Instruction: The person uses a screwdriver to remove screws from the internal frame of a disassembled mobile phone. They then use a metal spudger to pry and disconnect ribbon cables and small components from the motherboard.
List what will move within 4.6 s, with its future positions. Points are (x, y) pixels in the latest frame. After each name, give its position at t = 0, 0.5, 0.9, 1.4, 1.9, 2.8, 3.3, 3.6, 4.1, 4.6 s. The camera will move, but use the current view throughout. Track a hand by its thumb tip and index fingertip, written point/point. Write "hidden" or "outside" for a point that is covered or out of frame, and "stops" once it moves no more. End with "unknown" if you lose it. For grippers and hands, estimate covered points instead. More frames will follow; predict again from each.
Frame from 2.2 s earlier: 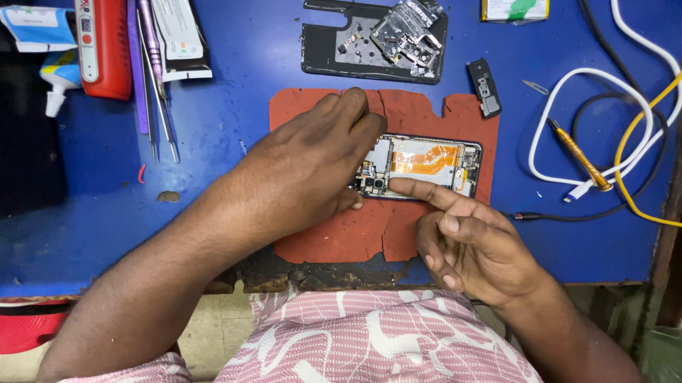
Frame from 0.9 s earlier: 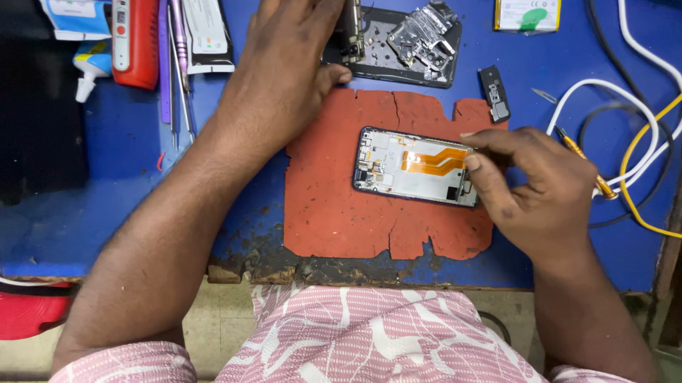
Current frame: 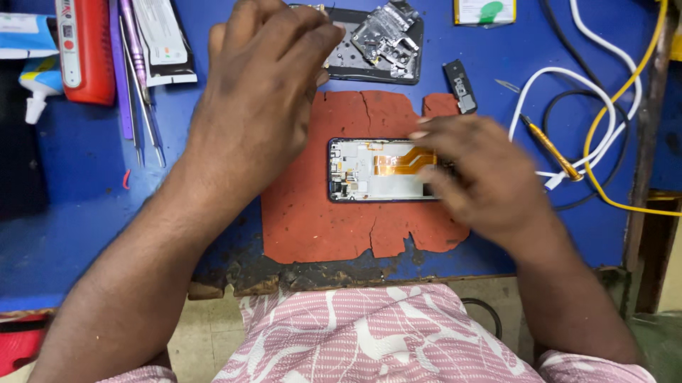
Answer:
gold precision screwdriver: (551, 148) (551, 148) (610, 97) (476, 127) (380, 174) (356, 179) (357, 173) (359, 169) (358, 164) (368, 167)
phone motherboard with cameras: (318, 32) (322, 28) (301, 40) stops
open phone frame with orange ribbon cable: (390, 170) (390, 170) (390, 170) (405, 172) (408, 171) (405, 166) (404, 165) (412, 166) (412, 166) (407, 168)
left hand: (316, 74)/(339, 29) (322, 82)/(346, 48) (332, 172)/(323, 126) (345, 209)/(352, 128) (343, 207)/(358, 128) (348, 204)/(356, 133) (343, 209)/(356, 131) (341, 202)/(356, 135) (339, 206)/(357, 132) (335, 157)/(350, 132)
right hand: (422, 172)/(418, 136) (554, 147)/(570, 124) (593, 114)/(603, 100) (472, 137)/(488, 122) (396, 174)/(400, 157) (403, 178)/(361, 173) (394, 177)/(369, 172) (395, 174)/(359, 175) (399, 182)/(356, 169) (387, 174)/(368, 161)

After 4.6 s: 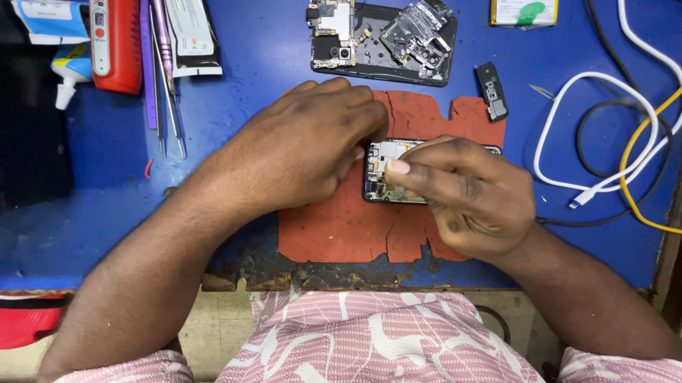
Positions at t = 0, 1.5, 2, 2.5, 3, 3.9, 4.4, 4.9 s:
gold precision screwdriver: (395, 170) hidden hidden hidden hidden (423, 187) (404, 191) (380, 210)
left hand: (357, 157)/(374, 133) (366, 124)/(373, 115) (358, 161)/(374, 136) (356, 160)/(374, 137) (361, 158)/(375, 136) (357, 175)/(387, 139) (354, 172)/(386, 133) (361, 181)/(388, 134)
right hand: (410, 178)/(394, 164) (411, 172)/(402, 153) (387, 190)/(396, 173) (397, 185)/(402, 171) (402, 183)/(397, 170) (431, 199)/(464, 166) (399, 211)/(423, 184) (400, 217)/(374, 220)

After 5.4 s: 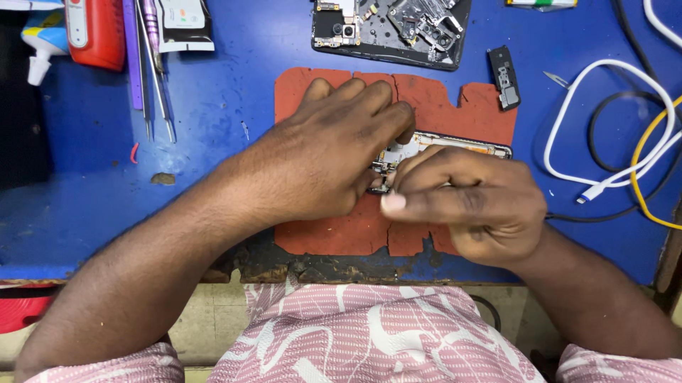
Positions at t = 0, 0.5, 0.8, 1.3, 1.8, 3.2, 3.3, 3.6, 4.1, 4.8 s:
gold precision screwdriver: (392, 195) (391, 199) (396, 196) (420, 181) (404, 183) (392, 194) (389, 193) (390, 195) (406, 186) (497, 155)
left hand: (366, 172)/(404, 126) (372, 183)/(386, 181) (369, 182)/(385, 178) (379, 197)/(386, 182) (375, 181)/(391, 165) (367, 161)/(377, 154) (368, 162)/(375, 155) (368, 162)/(378, 153) (391, 156)/(389, 141) (400, 162)/(400, 148)
right hand: (429, 199)/(392, 201) (400, 220)/(389, 213) (402, 214)/(393, 209) (457, 168)/(442, 161) (439, 177)/(414, 174) (409, 200)/(389, 208) (424, 200)/(390, 205) (399, 207)/(384, 207) (442, 182)/(419, 181) (501, 151)/(546, 125)

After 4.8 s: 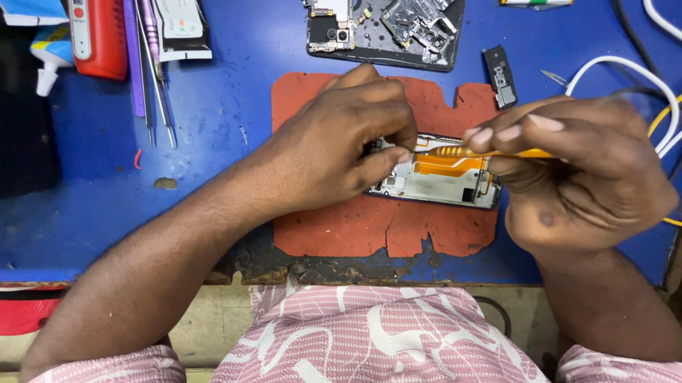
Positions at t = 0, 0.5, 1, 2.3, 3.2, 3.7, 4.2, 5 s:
gold precision screwdriver: (490, 152) (525, 133) (518, 134) hidden (452, 168) (454, 168) hidden hidden
left hand: (397, 161)/(397, 148) (375, 49)/(380, 39) (342, 72)/(350, 65) (359, 184)/(374, 136) (364, 177)/(380, 160) (384, 161)/(380, 153) (380, 165)/(374, 162) (385, 169)/(372, 168)
right hand: (495, 148)/(538, 121) (538, 126)/(574, 100) (526, 113)/(533, 91) (406, 172)/(409, 153) (414, 175)/(409, 156) (409, 182)/(433, 167) (393, 193)/(409, 173) (395, 193)/(412, 169)

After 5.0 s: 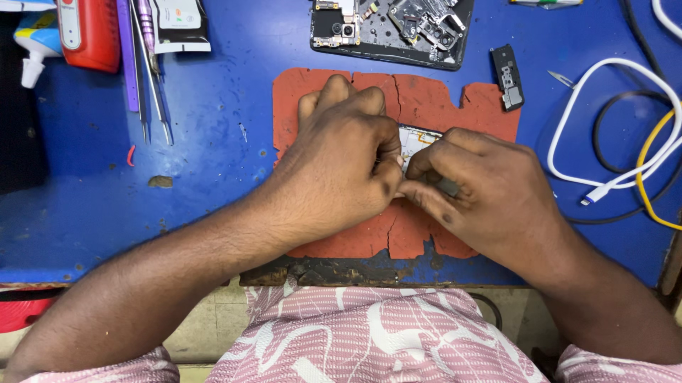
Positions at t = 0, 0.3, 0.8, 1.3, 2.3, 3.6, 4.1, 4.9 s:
gold precision screwdriver: hidden hidden (515, 132) (524, 89) (612, 87) (447, 158) (414, 162) (399, 168)
small flex cable component: (402, 172) (403, 173) (433, 140) (452, 88) (442, 54) stops
left hand: (394, 171)/(380, 170) (397, 171)/(384, 171) (416, 143)/(410, 131) (374, 204)/(401, 118) (366, 190)/(384, 121) (365, 195)/(391, 112) (369, 195)/(388, 114) (366, 191)/(390, 113)
right hand: (403, 196)/(422, 172) (403, 186)/(423, 161) (454, 135)/(463, 95) (464, 78)/(467, 67) outside/(631, 61) (453, 149)/(477, 129) (422, 162)/(445, 148) (394, 213)/(400, 172)

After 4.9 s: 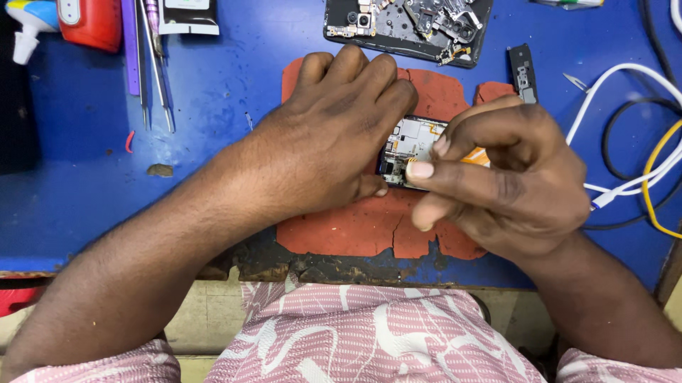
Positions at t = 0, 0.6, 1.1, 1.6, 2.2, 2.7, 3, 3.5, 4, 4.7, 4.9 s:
gold precision screwdriver: (415, 164) (403, 163) (412, 154) (413, 164) (406, 158) (414, 155) (416, 157) (427, 160) (432, 158) (411, 159) (412, 159)
left hand: (372, 187)/(403, 108) (375, 190)/(401, 107) (372, 190)/(401, 106) (373, 184)/(402, 106) (374, 187)/(403, 109) (370, 184)/(402, 110) (368, 185)/(404, 110) (374, 134)/(395, 111) (375, 145)/(404, 125) stops
right hand: (405, 211)/(417, 167) (446, 171)/(405, 161) (459, 166)/(426, 149) (413, 175)/(417, 168) (460, 173)/(421, 156) (453, 158)/(421, 148) (422, 166)/(427, 159) (444, 156)/(443, 146) (445, 151)/(452, 128) (432, 158)/(418, 150) (437, 163)/(422, 156)

